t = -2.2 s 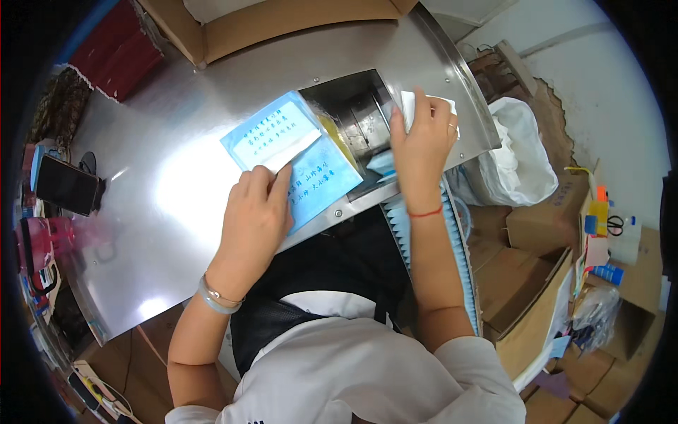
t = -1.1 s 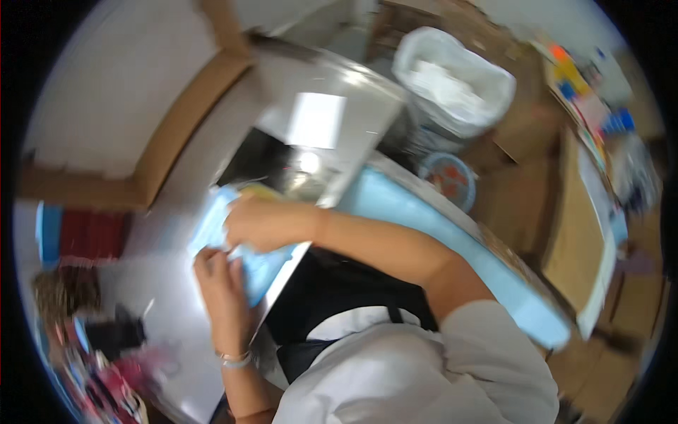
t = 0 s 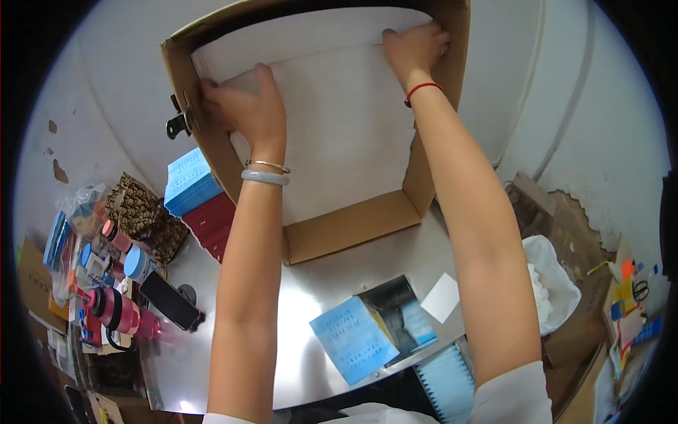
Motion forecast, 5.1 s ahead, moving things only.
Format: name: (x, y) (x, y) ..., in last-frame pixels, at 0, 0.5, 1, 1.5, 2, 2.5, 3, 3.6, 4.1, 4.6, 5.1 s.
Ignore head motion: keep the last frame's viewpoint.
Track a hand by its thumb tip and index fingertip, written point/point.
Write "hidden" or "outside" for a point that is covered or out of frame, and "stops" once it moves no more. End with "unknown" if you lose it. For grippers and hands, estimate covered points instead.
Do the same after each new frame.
blue printed tissue sleeve: (353, 339) (353, 339) (353, 339) (353, 339) (353, 339) (353, 339) (353, 339) (351, 339) (349, 347) (359, 354) (344, 348)
long stack of white tissues: (318, 37) (315, 35) (324, 35) (457, 286) (473, 299) (480, 296) (445, 293) (450, 284) (434, 301) stops
short stack of white tissues: hidden hidden hidden hidden hidden hidden (461, 214) (439, 246) stops
folded white tissue: hidden hidden hidden hidden hidden hidden hidden hidden hidden (451, 284) (346, 342)
left hand: (266, 68)/(205, 79) (268, 59)/(210, 42) (278, 66)/(236, 30) (408, 286)/(413, 251) (413, 238)/(404, 219) (455, 311)/(462, 274) (443, 251)/(433, 247) (344, 357)/(348, 340) (347, 362)/(341, 340) (349, 371)/(351, 355) (347, 371)/(340, 350)
right hand: (391, 34)/(426, 30) (384, 33)/(420, 21) (401, 45)/(436, 11) (469, 336)/(490, 331) (476, 345)/(505, 334) (473, 338)/(494, 324) (449, 240)/(446, 225) (445, 293)/(455, 276) (455, 287)/(457, 274) (452, 298)/(450, 281) (363, 343)/(358, 339)

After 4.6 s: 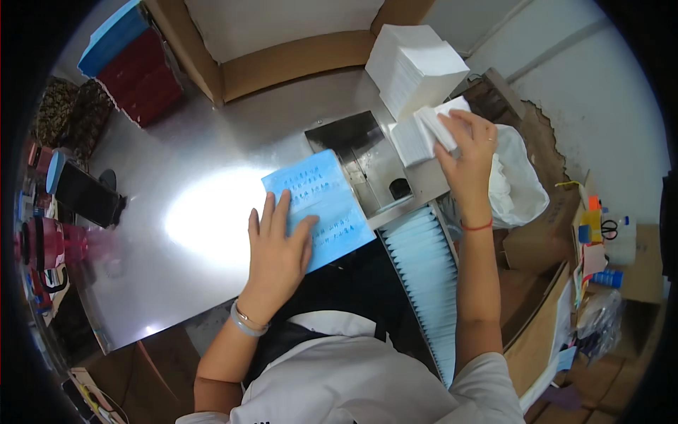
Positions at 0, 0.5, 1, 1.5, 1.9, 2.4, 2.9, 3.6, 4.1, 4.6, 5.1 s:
blue printed tissue sleeve: (318, 210) (298, 202) (308, 203) (315, 215) (333, 178) (377, 163) hidden hidden hidden hidden hidden
blue printed tissue sleeve: hidden hidden hidden hidden hidden (311, 190) (297, 186) (282, 184) (289, 181) (300, 202) (295, 208)
folded white tissue: (436, 128) (299, 198) (297, 179) hidden hidden hidden hidden hidden hidden hidden hidden
folded white tissue: hidden hidden (427, 123) (305, 180) hidden hidden hidden hidden hidden hidden hidden
folded white tissue: hidden hidden hidden hidden hidden (441, 137) (285, 180) (271, 167) (273, 162) hidden hidden
folded white tissue: hidden hidden hidden hidden hidden hidden hidden hidden (429, 128) (284, 170) (289, 212)
left hand: (304, 240)/(305, 218) (301, 240)/(292, 209) (315, 235)/(297, 215) (312, 223)/(294, 213) (344, 178)/(335, 174) (287, 224)/(291, 190) (286, 231)/(290, 208) (283, 228)/(284, 191) (299, 217)/(287, 198) (301, 226)/(281, 213) (294, 225)/(280, 197)
right hand: (437, 145)/(436, 124) (321, 198)/(314, 192) (429, 128)/(431, 122) (326, 175)/(323, 163) (430, 137)/(433, 122) (429, 153)/(426, 126) (361, 165)/(354, 147) (333, 178)/(323, 159) (433, 134)/(435, 124) (312, 174)/(304, 161) (284, 208)/(289, 201)

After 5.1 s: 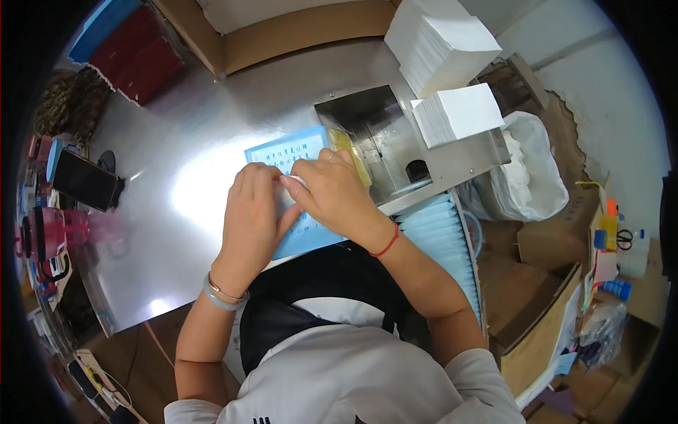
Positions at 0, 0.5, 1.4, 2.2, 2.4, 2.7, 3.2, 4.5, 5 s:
blue printed tissue sleeve: (297, 191) (343, 144) (399, 165) hidden hidden hidden hidden hidden hidden
blue printed tissue sleeve: hidden (274, 173) (314, 178) (310, 183) (311, 184) (306, 193) (332, 143) hidden hidden
folded white tissue: hidden hidden (309, 236) (296, 157) (297, 155) (295, 160) hidden hidden hidden
folded white tissue: hidden hidden hidden (447, 115) (448, 91) (303, 205) hidden hidden hidden
left hand: (299, 207)/(283, 176) (361, 156)/(347, 150) (290, 224)/(289, 190) (316, 220)/(297, 198) (318, 213)/(298, 198) (312, 210)/(292, 201) (368, 163)/(358, 150) (285, 212)/(290, 188) (317, 214)/(300, 190)
right hand: (287, 189)/(293, 180) (447, 118)/(455, 104) (342, 214)/(322, 198) (446, 119)/(451, 112) (433, 111)/(443, 103) (331, 184)/(318, 182) (436, 120)/(439, 107) (318, 186)/(308, 168) (437, 119)/(441, 112)

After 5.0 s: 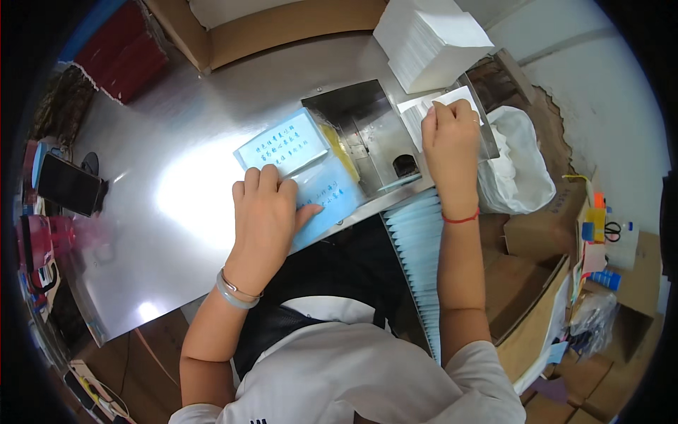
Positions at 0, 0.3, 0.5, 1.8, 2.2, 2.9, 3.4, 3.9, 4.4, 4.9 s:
blue printed tissue sleeve: (300, 175) (301, 174) (301, 173) (385, 122) hidden hidden hidden hidden hidden hidden
stack of blue sleeves: hidden hidden hidden hidden (115, 6) hidden (264, 227) (452, 261) (500, 285) (211, 187)
folded white tissue: hidden (434, 108) (454, 100) hidden hidden hidden hidden hidden hidden hidden
right hand: (427, 113)/(430, 107) (430, 116)/(431, 106) (435, 110)/(441, 103) (377, 178)/(361, 168) (365, 188)/(349, 179) (250, 200)/(228, 202) (282, 254)/(282, 233) (441, 281)/(451, 262) (588, 224)/(584, 223) (597, 220)/(597, 219)

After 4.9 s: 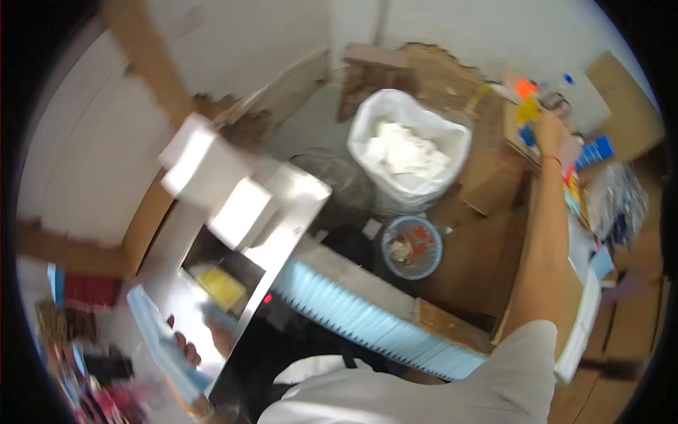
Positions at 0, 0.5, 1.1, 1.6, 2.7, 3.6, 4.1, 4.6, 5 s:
stack of blue sleeves: (167, 341) (178, 356) (173, 334) (175, 326) stops
blue printed tissue sleeve: hidden hidden (185, 324) (187, 321) (199, 323) (220, 270) hidden hidden hidden
blue printed tissue sleeve: hidden hidden hidden hidden hidden (194, 310) (190, 316) (190, 317) (191, 326)
folded white tissue: hidden hidden (250, 205) (188, 314) hidden hidden hidden hidden hidden
folded white tissue: hidden hidden hidden hidden hidden (208, 352) (178, 305) stops
folded white tissue: hidden hidden hidden hidden hidden hidden hidden (171, 258) (208, 334)
left hand: (159, 337)/(171, 314) (167, 319)/(166, 318) (201, 350)/(188, 333) (211, 345)/(187, 332) (203, 330)/(189, 330) (206, 348)/(187, 328) (215, 337)/(193, 319) (212, 330)/(194, 331) (197, 326)/(189, 327)
right hand: (536, 114)/(537, 112) (238, 230)/(237, 217) (261, 210)/(247, 197) (198, 318)/(190, 312) (210, 297)/(198, 300) (217, 350)/(202, 347) (242, 222)/(240, 210) (196, 271)/(193, 260) (208, 277)/(198, 272)

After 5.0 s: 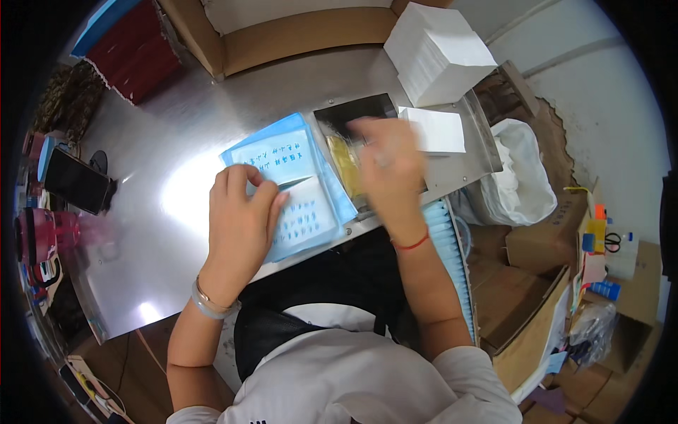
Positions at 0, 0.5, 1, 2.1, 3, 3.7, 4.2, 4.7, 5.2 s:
blue printed tissue sleeve: (288, 191) (358, 162) (358, 162) hidden hidden hidden hidden hidden hidden
blue printed tissue sleeve: hidden (274, 172) (276, 175) (299, 179) (338, 143) (394, 156) hidden hidden hidden
blue printed tissue sleeve: hidden hidden hidden hidden (287, 169) (284, 172) (296, 174) (297, 185) (368, 135)
folded white tissue: hidden (423, 131) (270, 180) (288, 149) hidden hidden hidden hidden hidden
folded white tissue: hidden hidden hidden hidden hidden (278, 174) (286, 147) hidden hidden
folded white tissue: hidden hidden hidden hidden hidden hidden (436, 147) (282, 156) hidden
left hand: (289, 195)/(273, 191) (333, 180)/(335, 163) (272, 227)/(271, 193) (301, 206)/(282, 196) (360, 164)/(357, 168) (269, 213)/(274, 187) (293, 210)/(289, 183) (296, 210)/(275, 190) (378, 172)/(363, 166)
right hand: (360, 151)/(356, 136) (428, 143)/(430, 122) (293, 180)/(287, 166) (437, 133)/(444, 128) (417, 141)/(423, 125) (302, 170)/(298, 164) (430, 154)/(437, 142) (306, 153)/(296, 140) (435, 46)/(441, 43)

